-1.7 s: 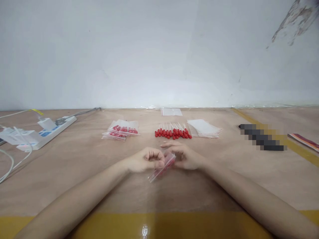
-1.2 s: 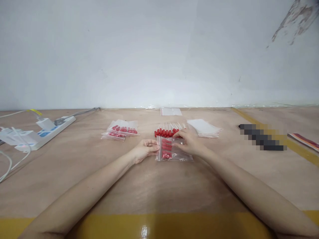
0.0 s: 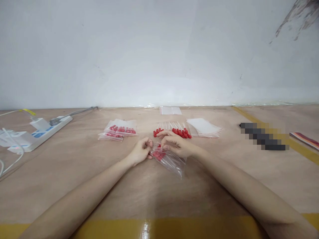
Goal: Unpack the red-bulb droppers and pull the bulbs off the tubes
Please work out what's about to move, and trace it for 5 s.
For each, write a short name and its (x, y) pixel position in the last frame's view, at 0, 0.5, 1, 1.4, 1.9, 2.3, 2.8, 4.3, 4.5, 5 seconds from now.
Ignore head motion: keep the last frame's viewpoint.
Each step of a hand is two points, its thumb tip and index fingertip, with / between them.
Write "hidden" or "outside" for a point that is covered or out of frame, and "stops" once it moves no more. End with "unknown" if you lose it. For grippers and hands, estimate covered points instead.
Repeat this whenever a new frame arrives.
clear zip bag: (168, 160) (165, 155) (166, 155) (163, 153) (163, 153) (162, 154) (159, 155) (158, 151) stops
bunch of red-bulb droppers: hidden (161, 151) (159, 152) (143, 144) (146, 136) (148, 131) (147, 131) (147, 131) (147, 131) hidden
bunch of red-bulb droppers: hidden (160, 159) (160, 161) (159, 160) (159, 160) (159, 160) (154, 161) (145, 157) (127, 137) (144, 127)
left hand: (157, 147)/(155, 146) (154, 148)/(159, 147) (160, 153)/(157, 150) (142, 142)/(140, 140) (142, 131)/(145, 129) (145, 136)/(146, 136) (153, 164)/(159, 157) (141, 158)/(148, 153) (124, 140)/(127, 134) (143, 129)/(145, 129)
right hand: (164, 148)/(161, 150) (175, 154)/(173, 152) (174, 152)/(173, 153) (172, 162)/(171, 151) (172, 161)/(170, 151) (172, 161)/(170, 151) (170, 160)/(167, 151) (173, 160)/(167, 159) stops

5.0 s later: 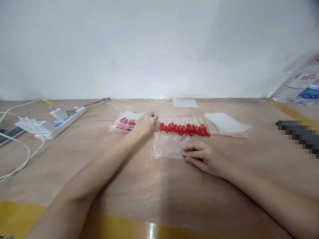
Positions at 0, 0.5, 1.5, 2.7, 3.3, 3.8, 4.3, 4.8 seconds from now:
clear zip bag: (171, 146) (175, 148) (231, 104) (228, 123) hidden hidden hidden hidden
clear zip bag: (130, 119) (130, 119) (133, 121) (159, 157) (177, 151) (182, 150) (180, 157) (176, 156)
left hand: (154, 122)/(156, 122) (162, 142)/(169, 133) (139, 129)/(141, 122) (161, 164)/(170, 167) (163, 139)/(162, 139) (166, 146)/(164, 142) (165, 147)/(163, 143) (162, 143)/(160, 140)
right hand: (188, 159)/(182, 157) (187, 163)/(180, 147) (250, 110)/(246, 98) (190, 162)/(184, 151) (184, 144)/(186, 143) (179, 139)/(173, 139) (165, 141)/(163, 145) (168, 140)/(164, 141)

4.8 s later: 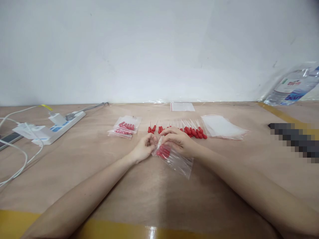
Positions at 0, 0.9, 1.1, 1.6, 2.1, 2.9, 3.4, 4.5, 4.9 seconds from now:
clear zip bag: (174, 158) (172, 153) (172, 152) (172, 151) (171, 149) stops
bunch of red-bulb droppers: hidden hidden (165, 149) (166, 148) (166, 147) (161, 148) (141, 135) (156, 127) (154, 128)
left hand: (161, 147)/(159, 144) (162, 151)/(167, 143) (157, 150)/(166, 145) (159, 147)/(165, 142) (161, 151)/(164, 146) (160, 153)/(167, 143) (139, 139)/(144, 134) (157, 129)/(158, 125) (154, 148)/(155, 148)
right hand: (167, 143)/(163, 145) (182, 156)/(179, 151) (183, 155)/(179, 151) (182, 153)/(178, 150) (182, 151)/(178, 150) (182, 151)/(179, 151) stops

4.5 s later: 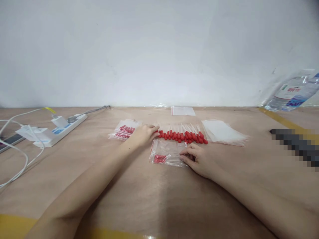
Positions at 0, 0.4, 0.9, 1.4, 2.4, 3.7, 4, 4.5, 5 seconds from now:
clear zip bag: (169, 153) (169, 153) (170, 156) (169, 157) (167, 155) (171, 168) (176, 170) (176, 175) (223, 129)
bunch of red-bulb droppers: (163, 159) (163, 159) (162, 161) (159, 160) (150, 121) (152, 133) stops
left hand: (158, 133)/(159, 129) (154, 152)/(156, 153) (160, 165)/(162, 162) (157, 163)/(159, 162) (149, 124)/(152, 123) (158, 172)/(167, 155) (139, 137)/(140, 131) (133, 134)/(135, 132) (120, 124)/(121, 125)
right hand: (182, 157)/(181, 157) (183, 157)/(180, 157) (183, 157)/(180, 157) (182, 158)/(180, 157) (184, 162)/(178, 161) (180, 159)/(180, 151) (185, 160)/(193, 161) (181, 169)/(188, 165) (233, 127)/(237, 124)

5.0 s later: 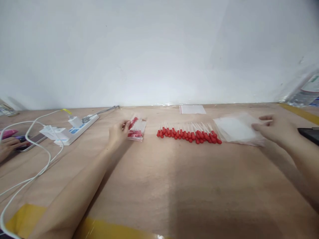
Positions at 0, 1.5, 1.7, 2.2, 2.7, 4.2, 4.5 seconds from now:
clear zip bag: (136, 123) (180, 176) (177, 175) (175, 176) (173, 173) (176, 167) (174, 168)
bunch of red-bulb droppers: hidden hidden hidden hidden (168, 160) (165, 157) (162, 155)
bunch of red-bulb droppers: hidden hidden hidden hidden (161, 168) (167, 171) (167, 171)
left hand: (130, 123)/(131, 124) (164, 158)/(162, 157) (163, 156)/(160, 156) (165, 154)/(161, 155) (163, 152)/(160, 152) (165, 162)/(168, 159) (165, 160)/(166, 158)
right hand: (250, 125)/(255, 121) (164, 155)/(158, 153) (163, 153)/(163, 154) (164, 154)/(165, 157) (176, 159)/(176, 155) (192, 166)/(183, 163) (192, 166)/(182, 163)

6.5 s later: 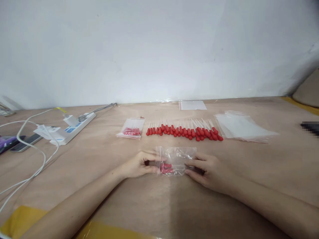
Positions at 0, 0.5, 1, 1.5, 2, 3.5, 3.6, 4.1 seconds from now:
clear zip bag: (175, 161) (176, 159) (174, 157) (173, 157) (174, 162) (237, 124) stops
clear zip bag: (132, 128) (132, 128) (132, 128) (132, 128) (132, 128) (129, 121) (123, 115) (172, 159)
bunch of red-bulb droppers: (169, 169) (167, 162) (125, 118) (149, 129) stops
left hand: (161, 173)/(169, 161) (160, 162)/(169, 158) (126, 124)/(127, 119) (150, 131)/(150, 126) (169, 171)/(176, 151) (121, 119)/(123, 119) (107, 109)/(110, 110) (161, 139)/(159, 144)
right hand: (190, 170)/(185, 167) (189, 168)/(186, 165) (190, 168)/(186, 164) (190, 169)/(185, 163) (190, 183)/(176, 159) (240, 113)/(248, 109) (234, 113)/(237, 109) (182, 153)/(182, 138)

